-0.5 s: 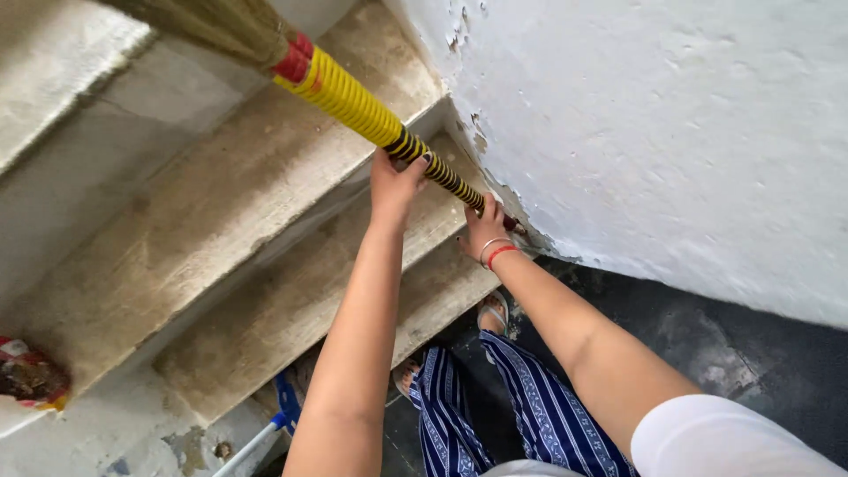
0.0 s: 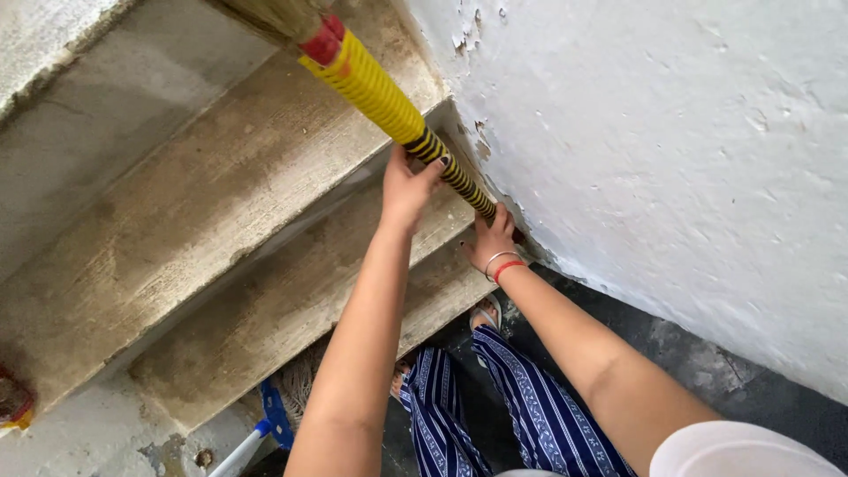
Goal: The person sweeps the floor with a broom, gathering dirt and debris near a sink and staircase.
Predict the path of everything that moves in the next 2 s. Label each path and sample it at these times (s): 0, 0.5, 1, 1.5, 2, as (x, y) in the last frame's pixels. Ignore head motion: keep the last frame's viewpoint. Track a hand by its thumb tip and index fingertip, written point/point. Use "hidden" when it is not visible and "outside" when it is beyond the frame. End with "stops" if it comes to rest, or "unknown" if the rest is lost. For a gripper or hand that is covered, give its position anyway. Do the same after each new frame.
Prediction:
grass broom with yellow and black handle: (379, 97) (406, 79) (429, 63) (432, 51) (432, 51)
left hand: (443, 161)/(426, 137) (450, 158)/(433, 137) (468, 147)/(435, 116) (438, 228)/(434, 190) (294, 388)/(288, 355)
right hand: (467, 246)/(480, 206) (474, 264)/(491, 225) (457, 270)/(483, 245) (435, 298)/(451, 269) (320, 391)/(315, 355)

